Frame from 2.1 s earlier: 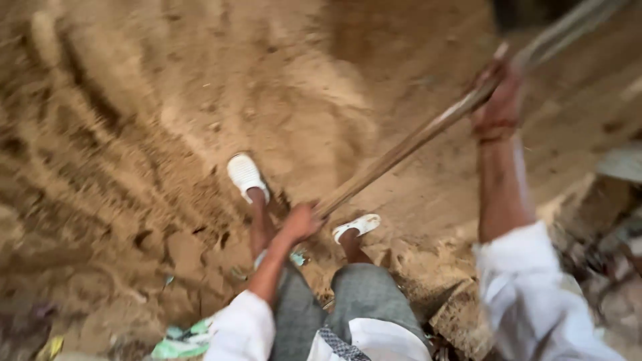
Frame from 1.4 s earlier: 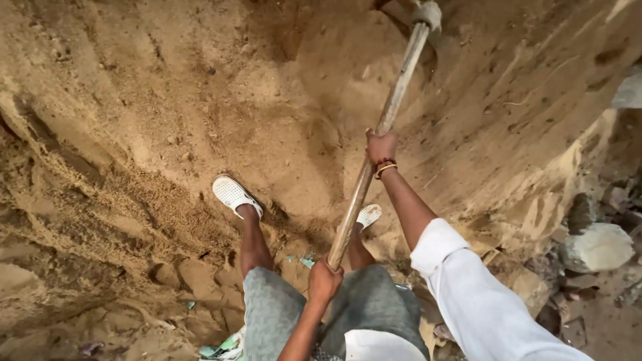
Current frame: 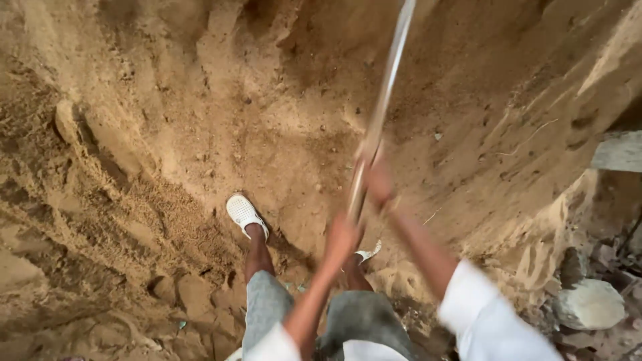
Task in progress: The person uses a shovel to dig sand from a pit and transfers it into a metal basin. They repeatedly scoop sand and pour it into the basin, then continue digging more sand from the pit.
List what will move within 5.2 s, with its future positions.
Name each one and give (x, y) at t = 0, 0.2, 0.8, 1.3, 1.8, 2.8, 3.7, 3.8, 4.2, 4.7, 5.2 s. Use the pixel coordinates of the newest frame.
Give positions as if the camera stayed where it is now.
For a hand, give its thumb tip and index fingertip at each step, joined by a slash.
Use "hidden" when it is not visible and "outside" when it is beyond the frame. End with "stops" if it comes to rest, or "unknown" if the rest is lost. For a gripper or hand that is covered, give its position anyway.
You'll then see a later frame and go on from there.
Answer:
long wooden-handled hoe (shovel): (386, 90) (352, 150) (361, 173) (374, 24) (332, 156) (498, 120) (425, 198) (425, 204) (424, 210) (418, 220) (423, 227)
left hand: (365, 218)/(356, 207) (338, 293)/(333, 285) (325, 308)/(320, 307) (353, 135)/(342, 127) (326, 298)/(318, 289) (411, 235)/(400, 230) (397, 308)/(388, 314) (398, 307)/(386, 314) (392, 296)/(379, 305) (385, 293)/(374, 303) (390, 306)/(380, 312)
right hand: (365, 146)/(368, 144) (332, 198)/(341, 196) (338, 181)/(340, 186) (359, 17)/(372, 17) (314, 226)/(325, 221) (514, 92)/(512, 96) (406, 227)/(404, 228) (415, 236)/(413, 241) (463, 312)/(467, 309) (444, 360)/(442, 355) (460, 359)/(456, 353)

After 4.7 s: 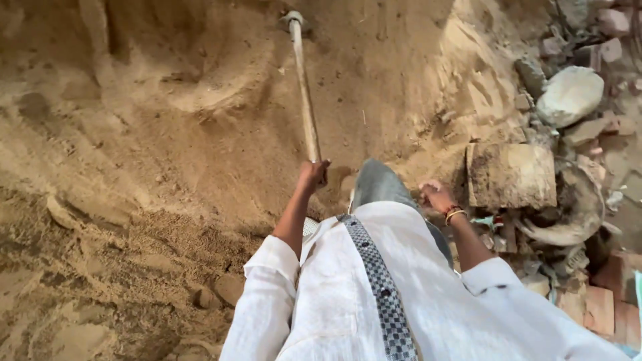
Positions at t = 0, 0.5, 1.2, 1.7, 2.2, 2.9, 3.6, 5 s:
long wooden-handled hoe (shovel): (305, 90) (312, 93) (315, 86) (317, 98) (337, 96) (381, 42) (379, 86) (211, 157)
left hand: (328, 162)/(324, 174) (336, 167)/(332, 176) (337, 175)/(331, 182) (338, 200)/(332, 204) (341, 218)/(331, 215) (390, 138)/(381, 136) (400, 196)/(388, 193) (252, 203)/(229, 203)
right hand: (422, 189)/(419, 187) (431, 179)/(429, 180) (395, 110)/(396, 113) (311, 103)/(320, 109) (323, 100)/(325, 102) (374, 49)/(380, 57) (374, 102)/(375, 103) (225, 178)/(235, 184)

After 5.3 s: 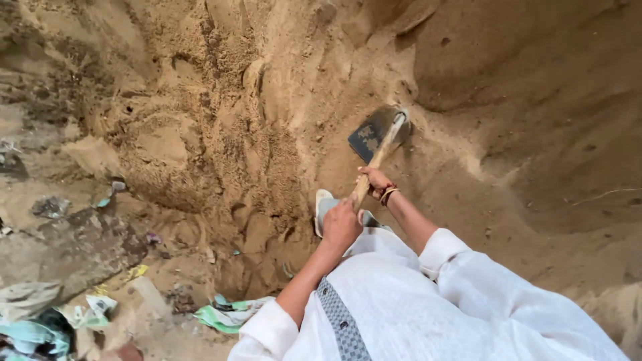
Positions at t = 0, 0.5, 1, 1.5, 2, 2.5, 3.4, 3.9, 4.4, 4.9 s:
long wooden-handled hoe (shovel): (379, 155) (364, 144) (341, 99) (298, 68) (298, 69) (310, 45) outside outside outside outside
left hand: (362, 212)/(354, 195) (314, 183)/(309, 174) (283, 141)/(280, 133) (277, 119)/(268, 113) (277, 119)/(276, 120) (303, 76)/(295, 78) outside outside outside outside
right hand: (358, 167)/(358, 173) (345, 153)/(340, 160) (332, 110)/(329, 115) (280, 99)/(277, 104) (291, 106)/(284, 112) (308, 50)/(292, 63) outside outside outside outside

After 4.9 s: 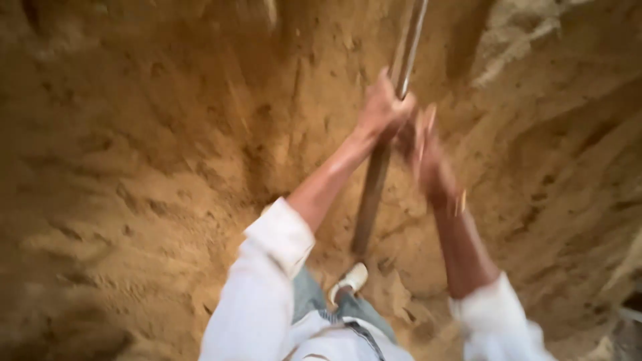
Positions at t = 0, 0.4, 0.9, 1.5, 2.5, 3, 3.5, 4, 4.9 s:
long wooden-handled hoe (shovel): (403, 70) (368, 17) (349, 40) (345, 192) (365, 105) (350, 223) (344, 236) (305, 154) (356, 197)
left hand: (410, 97)/(397, 75) (382, 7)/outside (350, 36)/(340, 30) (349, 181)/(338, 175) (371, 122)/(368, 125) (357, 245)/(350, 245) (347, 235)/(344, 236) (318, 156)/(318, 164) (379, 223)/(374, 225)
right hand: (431, 121)/(401, 104) (358, 143)/(372, 129) (359, 180)/(367, 167) (357, 300)/(367, 286) (380, 199)/(380, 190) (365, 312)/(367, 306) (358, 350)/(369, 338) (368, 271)/(375, 254) (397, 289)/(401, 289)

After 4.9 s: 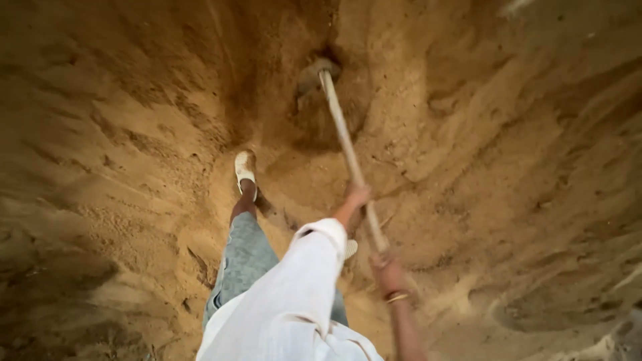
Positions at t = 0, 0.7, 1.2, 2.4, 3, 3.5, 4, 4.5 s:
long wooden-handled hoe (shovel): (348, 150) (334, 211) outside (355, 164) (351, 163) (324, 216) (294, 266) (284, 269)
left hand: (371, 183)/(366, 185) (347, 226)/(347, 232) (430, 44)/(418, 44) (346, 209)/(340, 207) (348, 204)/(347, 208) (321, 263)/(317, 267) (311, 292)/(307, 296) (289, 307)/(286, 311)
right hand: (378, 253)/(383, 254) (338, 324)/(356, 312) (366, 172)/(374, 171) (322, 242)/(322, 245) (320, 239)/(319, 241) (280, 290)/(281, 295) (261, 344)/(261, 347) (258, 348)/(265, 351)

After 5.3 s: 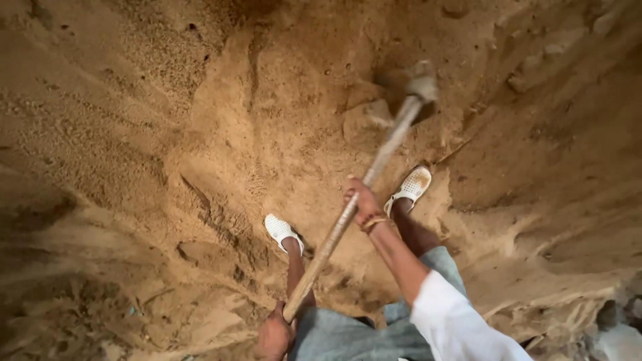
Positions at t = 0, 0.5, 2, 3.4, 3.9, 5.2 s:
long wooden-handled hoe (shovel): (361, 191) outside (391, 194) (377, 171) (379, 149) (399, 352)
left hand: (295, 313)/(282, 298) (481, 116)/(467, 105) (354, 329)/(345, 318) (378, 309)/(373, 306) (374, 304)/(369, 302) outside
right hand: (351, 177)/(349, 178) outside (367, 224)/(371, 229) (369, 182)/(380, 177) (375, 156)/(384, 151) (386, 307)/(386, 313)

